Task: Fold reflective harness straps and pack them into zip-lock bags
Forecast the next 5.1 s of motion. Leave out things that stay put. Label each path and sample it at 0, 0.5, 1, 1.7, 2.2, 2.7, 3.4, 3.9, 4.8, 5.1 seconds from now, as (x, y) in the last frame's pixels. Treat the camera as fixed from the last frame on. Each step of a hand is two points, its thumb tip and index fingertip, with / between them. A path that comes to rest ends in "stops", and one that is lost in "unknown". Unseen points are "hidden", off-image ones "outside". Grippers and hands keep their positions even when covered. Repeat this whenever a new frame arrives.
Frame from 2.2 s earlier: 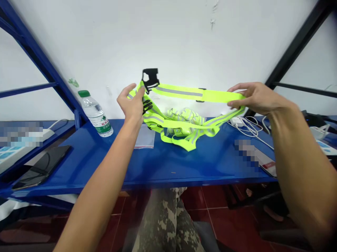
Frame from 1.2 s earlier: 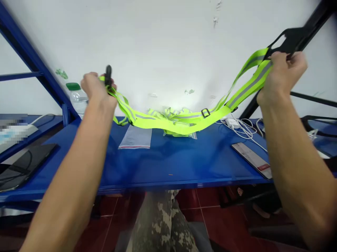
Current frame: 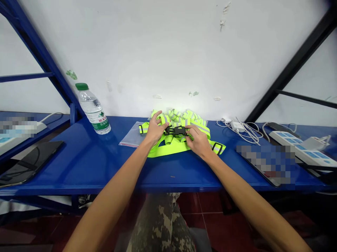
neon yellow reflective harness with black buckle: (176, 139) (177, 139) (182, 133) (187, 126) (201, 127) (199, 76) (184, 134) (183, 139) (179, 139) (180, 138)
left hand: (172, 123)/(163, 111) (174, 125)/(167, 113) (162, 131)/(166, 117) (150, 111)/(148, 117) (150, 109)/(152, 113) (141, 58)/(143, 64) (182, 147)/(179, 138) (191, 161)/(187, 150) (191, 165)/(188, 156) (191, 163)/(187, 155)
right hand: (188, 137)/(186, 137) (187, 138)/(183, 138) (217, 124)/(212, 117) (242, 119)/(237, 115) (270, 99)/(264, 101) unknown

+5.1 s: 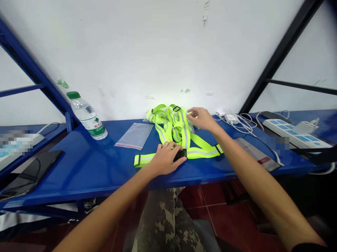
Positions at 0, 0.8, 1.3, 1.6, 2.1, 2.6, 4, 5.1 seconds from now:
left hand: (187, 158)/(184, 151) (192, 140)/(188, 139) (191, 139)/(187, 140) (191, 139)/(187, 139) (191, 146)/(188, 146) (180, 146)/(186, 137) (172, 146)/(174, 145) (146, 160)/(144, 146)
right hand: (187, 114)/(185, 111) (215, 141)/(217, 129) (203, 140)/(205, 137) (211, 136)/(214, 136) (201, 143)/(199, 138) (199, 144)/(194, 139) (184, 155)/(181, 151) (180, 156)/(173, 151)

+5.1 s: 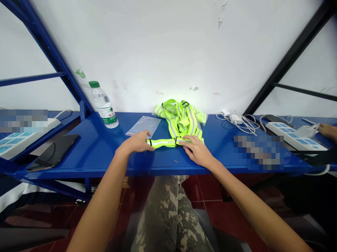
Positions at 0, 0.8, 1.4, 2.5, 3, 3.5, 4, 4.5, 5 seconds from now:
left hand: (155, 149)/(152, 136) (197, 138)/(190, 135) (194, 145)/(191, 134) (181, 146)/(181, 133) (184, 144)/(186, 135) (183, 141)/(186, 135) (183, 141)/(185, 134) (184, 144)/(185, 138) (183, 142)/(184, 136)
right hand: (185, 147)/(179, 143) (191, 150)/(183, 145) (193, 143)/(191, 141) (193, 144)/(190, 145) (193, 143)/(187, 139) (194, 142)/(191, 141) (189, 141)/(192, 139) (187, 144)/(185, 142) (185, 146)/(182, 138)

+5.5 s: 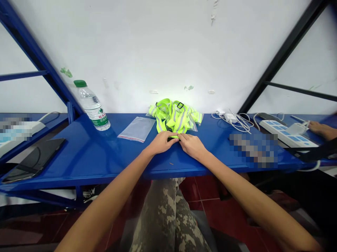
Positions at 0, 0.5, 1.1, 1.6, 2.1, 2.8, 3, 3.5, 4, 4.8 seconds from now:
left hand: (179, 139)/(181, 136) (174, 131)/(171, 136) (167, 125)/(168, 130) (167, 128)/(166, 131) (169, 129)/(167, 131) (173, 132)/(173, 133) (172, 132)/(173, 132) (174, 133)/(172, 135) (174, 133)/(171, 135) (174, 132)/(171, 132)
right hand: (181, 141)/(178, 137) (180, 139)/(179, 137) (176, 136)/(175, 132) (176, 134)/(173, 136) (175, 136)/(175, 137) (175, 135)/(174, 135) (173, 143)/(174, 140) (174, 145)/(175, 140) (175, 145)/(174, 139) (178, 139)/(175, 135)

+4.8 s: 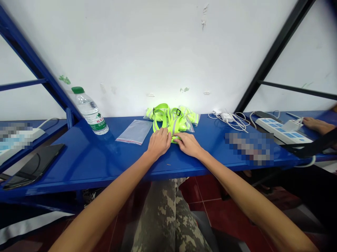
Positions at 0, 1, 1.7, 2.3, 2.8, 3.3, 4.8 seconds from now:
right hand: (175, 140)/(172, 137) (175, 135)/(172, 131) (176, 133)/(173, 136) (175, 136)/(174, 136) (170, 141)/(173, 144) (170, 142)/(170, 141) (175, 142)/(172, 139)

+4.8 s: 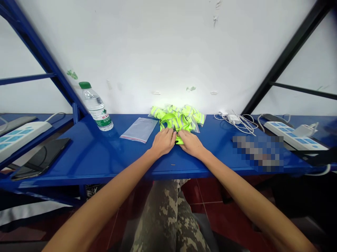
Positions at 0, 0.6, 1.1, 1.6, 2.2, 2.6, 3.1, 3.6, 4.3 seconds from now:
neon yellow reflective harness with black buckle: (176, 130) (176, 131) (176, 130) (174, 130) (175, 133) (175, 138) stops
left hand: (175, 134)/(173, 137) (176, 134)/(173, 136) (177, 136)/(175, 133) (175, 131)/(172, 137) (168, 127)/(167, 135) (169, 128)/(168, 129) (170, 129)/(168, 131) (171, 130)/(168, 130) (173, 133)/(174, 132)
right hand: (179, 142)/(177, 139) (183, 143)/(178, 133) (180, 145)/(178, 138) (181, 140)/(177, 133) (178, 135)/(176, 129) (177, 134)/(175, 133) (176, 135)/(174, 133) (178, 134)/(176, 136) (177, 136)/(178, 137)

